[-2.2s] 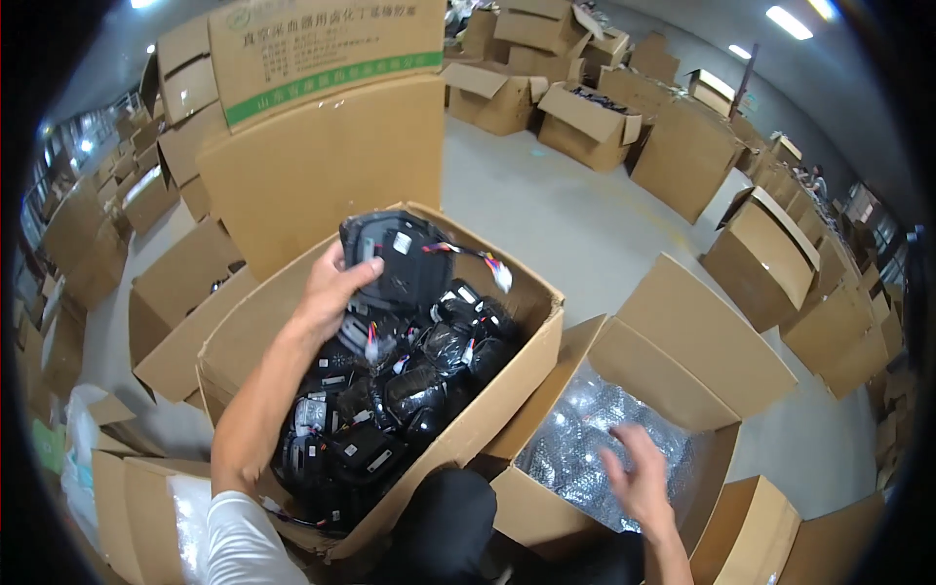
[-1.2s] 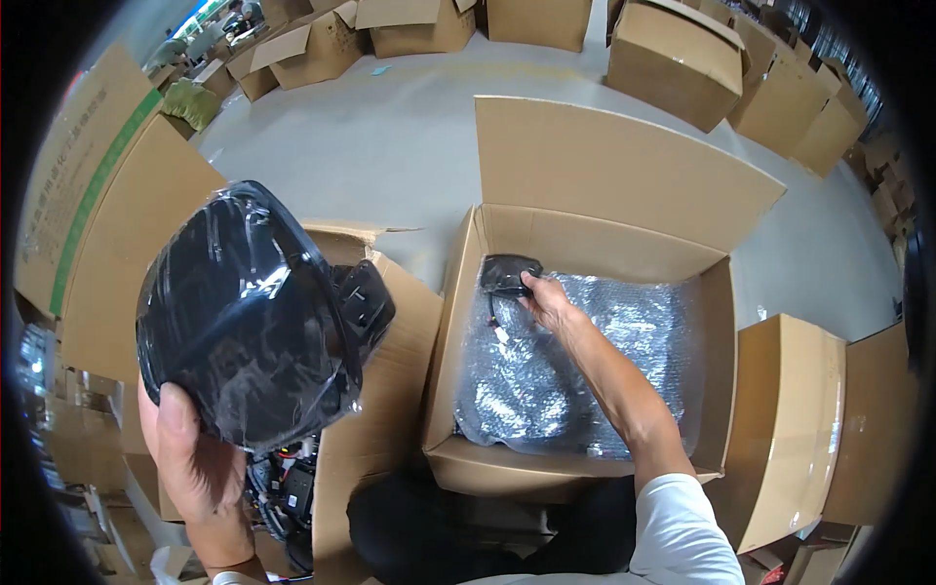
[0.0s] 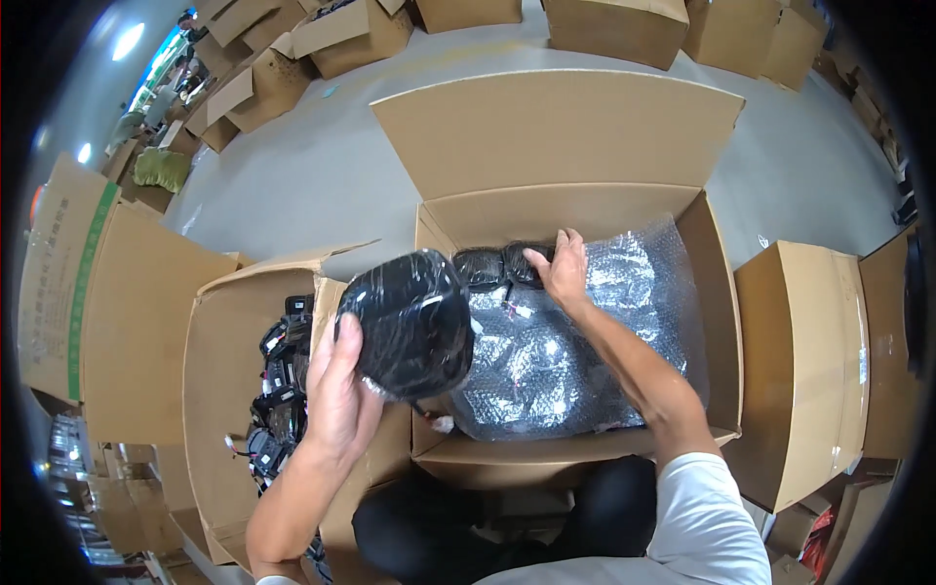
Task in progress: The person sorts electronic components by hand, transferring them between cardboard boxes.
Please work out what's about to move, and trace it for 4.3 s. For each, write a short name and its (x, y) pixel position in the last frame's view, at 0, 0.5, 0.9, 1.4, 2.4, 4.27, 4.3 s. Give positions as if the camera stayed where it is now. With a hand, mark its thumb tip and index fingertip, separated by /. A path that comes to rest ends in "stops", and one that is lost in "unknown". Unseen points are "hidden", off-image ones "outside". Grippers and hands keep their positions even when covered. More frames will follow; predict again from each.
black plastic-wrapped component: (405, 325) (604, 258) (601, 250) (578, 260) stops
black plastic-wrapped component: hidden hidden hidden hidden (402, 251) (636, 262) (636, 262)
black plastic-wrapped component: hidden hidden hidden hidden (293, 293) (501, 338) (496, 337)
left hand: (342, 315)/(373, 289) (285, 334)/(279, 302) (316, 351)/(293, 312) (310, 303)/(315, 315) (317, 315)/(249, 245) (250, 310)/(267, 297) (229, 320)/(243, 310)
right hand: (534, 243)/(563, 226) (611, 246)/(612, 243) (608, 271)/(621, 251) (337, 339)/(332, 324) (469, 256)/(486, 200) (506, 304)/(510, 301) (507, 303)/(509, 302)

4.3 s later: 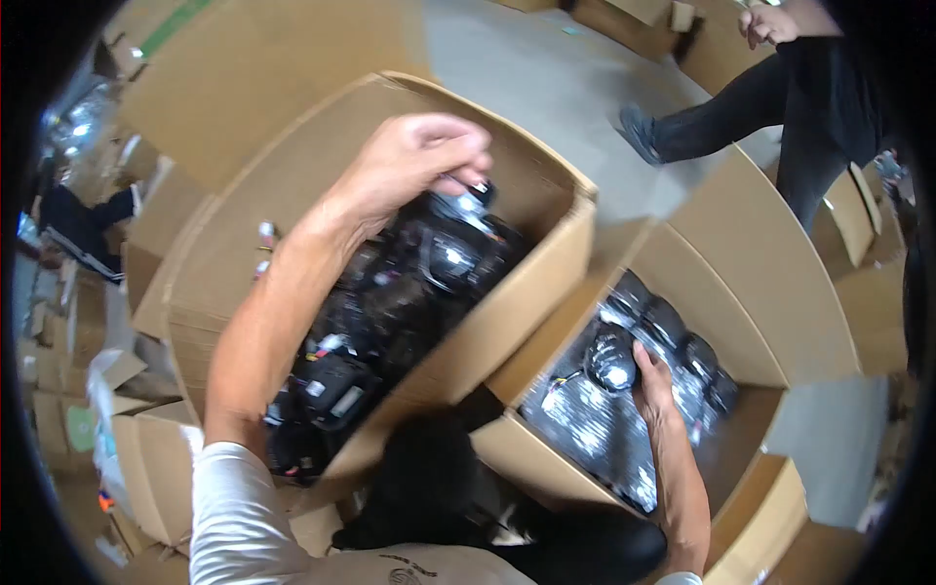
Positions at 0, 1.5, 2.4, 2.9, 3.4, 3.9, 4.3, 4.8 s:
black plastic-wrapped component: (611, 358) (591, 349) stops
black plastic-wrapped component: hidden (498, 178) (619, 347) (636, 377) stops
black plastic-wrapped component: hidden (322, 156) (689, 378) (677, 412) (662, 402) (667, 404) stops
black plastic-wrapped component: hidden hidden hidden hidden (387, 189) (577, 201) (719, 437) (687, 442)
black plastic-wrapped component: hidden hidden hidden hidden (449, 195) (449, 195) (453, 195) (425, 121)
left hand: (480, 140)/(482, 143) (320, 171)/(311, 156) (687, 340)/(689, 360) (605, 194)/(603, 224) (393, 215)/(399, 179) (533, 165)/(548, 153) (446, 197)/(429, 186) (403, 123)/(399, 121)
right hand: (638, 341)/(626, 338) (522, 206)/(536, 159) (684, 379)/(729, 326) (697, 401)/(689, 394) (669, 408)/(685, 394) (609, 194)/(587, 171) (732, 424)/(734, 426) (696, 438)/(710, 441)

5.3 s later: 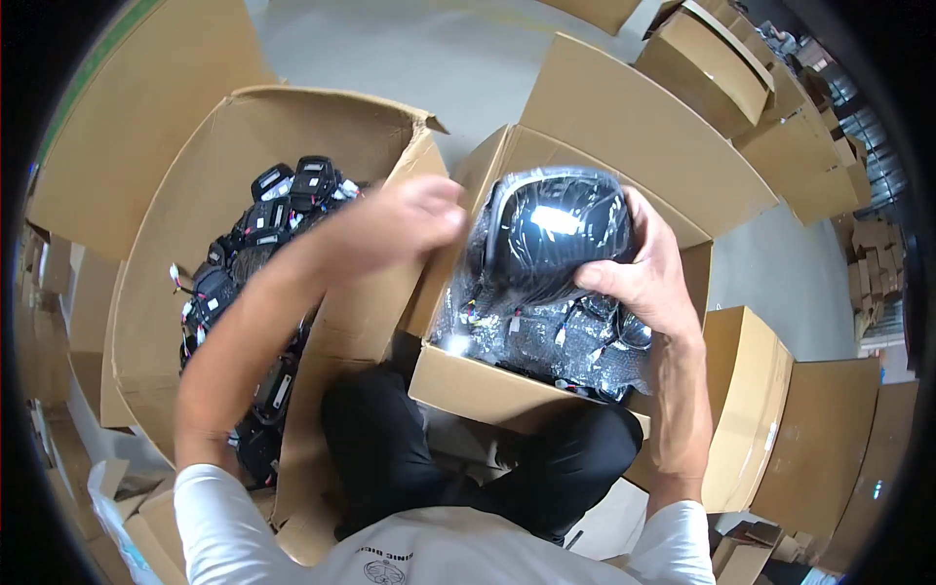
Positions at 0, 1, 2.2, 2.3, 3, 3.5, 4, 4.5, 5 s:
black plastic-wrapped component: (556, 231) (489, 330) stops
black plastic-wrapped component: hidden (356, 270) hidden hidden (545, 332) stops
black plastic-wrapped component: hidden hidden (549, 298) (588, 296) (595, 358) stops
black plastic-wrapped component: hidden (301, 398) hidden hidden (282, 386) (237, 357) (533, 404) (629, 378) (622, 385)
black plastic-wrapped component: hidden hidden hidden hidden hidden hidden hidden (434, 304) (213, 317)
left hand: (466, 208)/(462, 191) (327, 300)/(308, 270) (542, 185)/(546, 210) (579, 193)/(581, 214) (277, 396)/(250, 367) (215, 364)/(227, 308) (397, 192)/(452, 225) (463, 212)/(462, 217) (159, 233)/(170, 221)
right hand: (568, 271)/(582, 198) (424, 241)/(428, 228) (583, 368)/(603, 278) (591, 351)/(616, 280) (604, 356)/(617, 332) (345, 402)/(281, 276) (567, 460)/(604, 379) (632, 364)/(645, 360) (587, 379)/(605, 343)

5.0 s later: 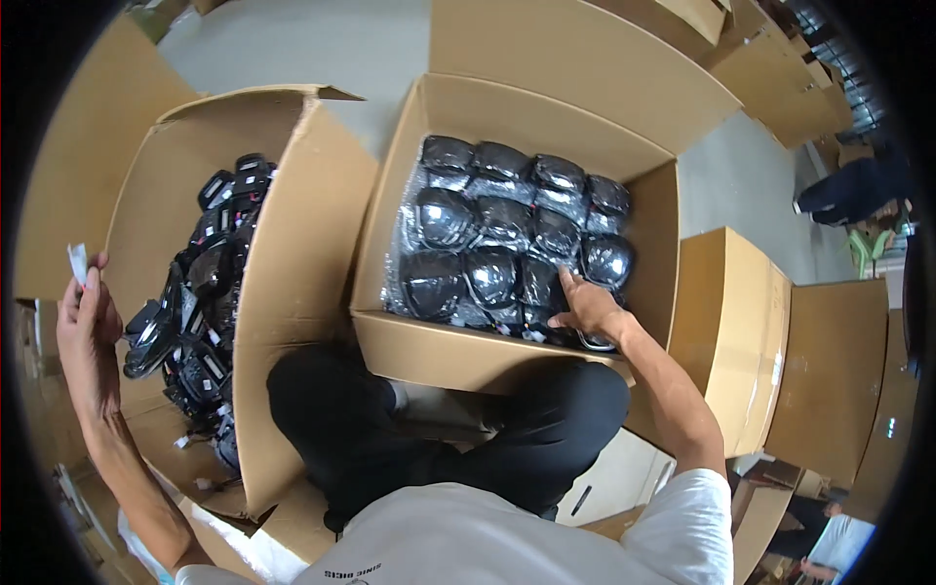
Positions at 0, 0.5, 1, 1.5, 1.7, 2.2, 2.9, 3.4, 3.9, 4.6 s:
black plastic-wrapped component: (155, 331) (198, 379) (180, 423) stops
bubble wrap sheet: (256, 542) (256, 542) (256, 542) (265, 517) (253, 544) outside (121, 569) hidden (391, 212) (507, 204)
bubble wrap sheet: hidden hidden hidden hidden hidden hidden outside (253, 584) (185, 512) (153, 456)
left hand: (91, 269)/(103, 256) (240, 380)/(230, 349) (257, 516)/(249, 523) (261, 483)/(257, 484) (230, 527)/(234, 527) (138, 562)/(147, 578) unknown
right hand: (551, 320)/(567, 279) (565, 310)/(557, 263) (549, 290)/(550, 262) (609, 262)/(605, 259) (586, 273)/(588, 271) (466, 292)/(461, 259) (142, 448)/(119, 442) (133, 360)/(124, 323) (624, 86)/(619, 80) (596, 310)/(594, 308)

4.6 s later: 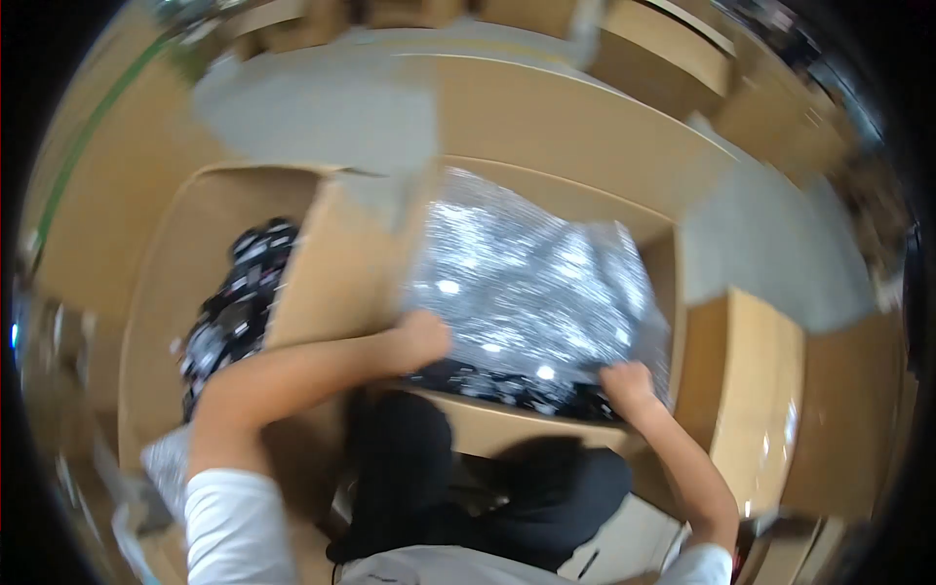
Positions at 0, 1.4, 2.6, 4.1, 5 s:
bubble wrap sheet: (529, 285) (556, 309) (535, 312) (543, 310) (543, 310)
black plastic-wrapped component: hidden hidden hidden (759, 319) (469, 224)
black plastic-wrapped component: hidden hidden hidden (457, 350) (404, 286)
black plastic-wrapped component: hidden hidden hidden (428, 400) (407, 325)
left hand: (425, 350)/(426, 349) (336, 224)/(337, 237) (324, 227)/(326, 232) (424, 292)/(446, 204) (315, 210)/(348, 201)
right hand: (613, 386)/(611, 384) (632, 400)/(638, 398) (608, 395)/(617, 395) (795, 294)/(742, 260) (463, 280)/(465, 274)

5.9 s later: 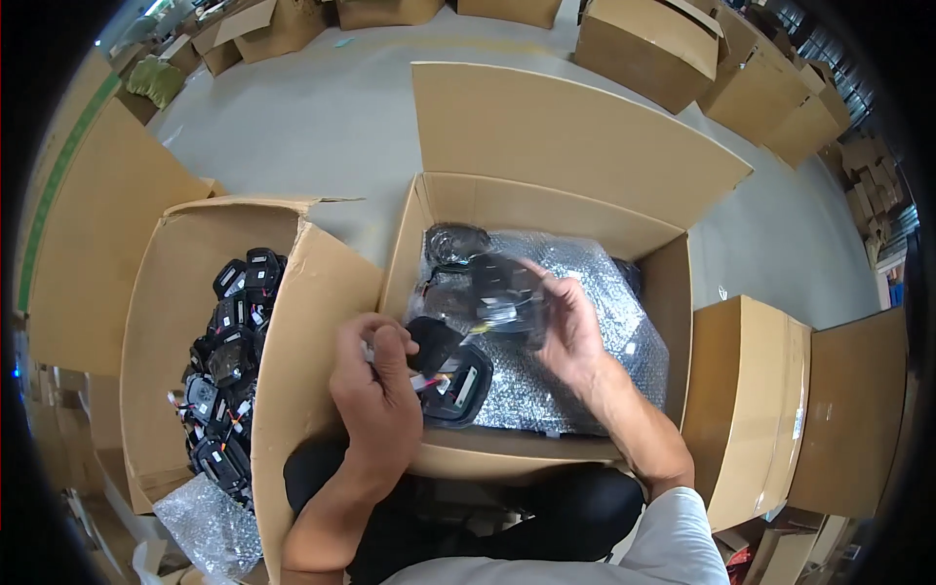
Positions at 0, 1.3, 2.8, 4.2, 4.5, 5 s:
black plastic-wrapped component: (505, 297) (516, 254) stops
black plastic-wrapped component: (448, 377) (578, 259) stops
black plastic-wrapped component: hidden hidden (241, 244) (628, 284) stops
black plastic-wrapped component: hidden hidden hidden (203, 304) (328, 265) (482, 292)
left hand: (392, 327)/(394, 326) (580, 495)/(583, 436) (206, 263)/(212, 244) (174, 325)/(188, 306) (288, 300)/(330, 296) (176, 287)/(190, 283)
right hand: (548, 279)/(518, 263) (598, 251)/(594, 264) (571, 377)/(577, 382) (585, 295)/(596, 269) (316, 317)/(292, 230) (509, 263)/(503, 264)

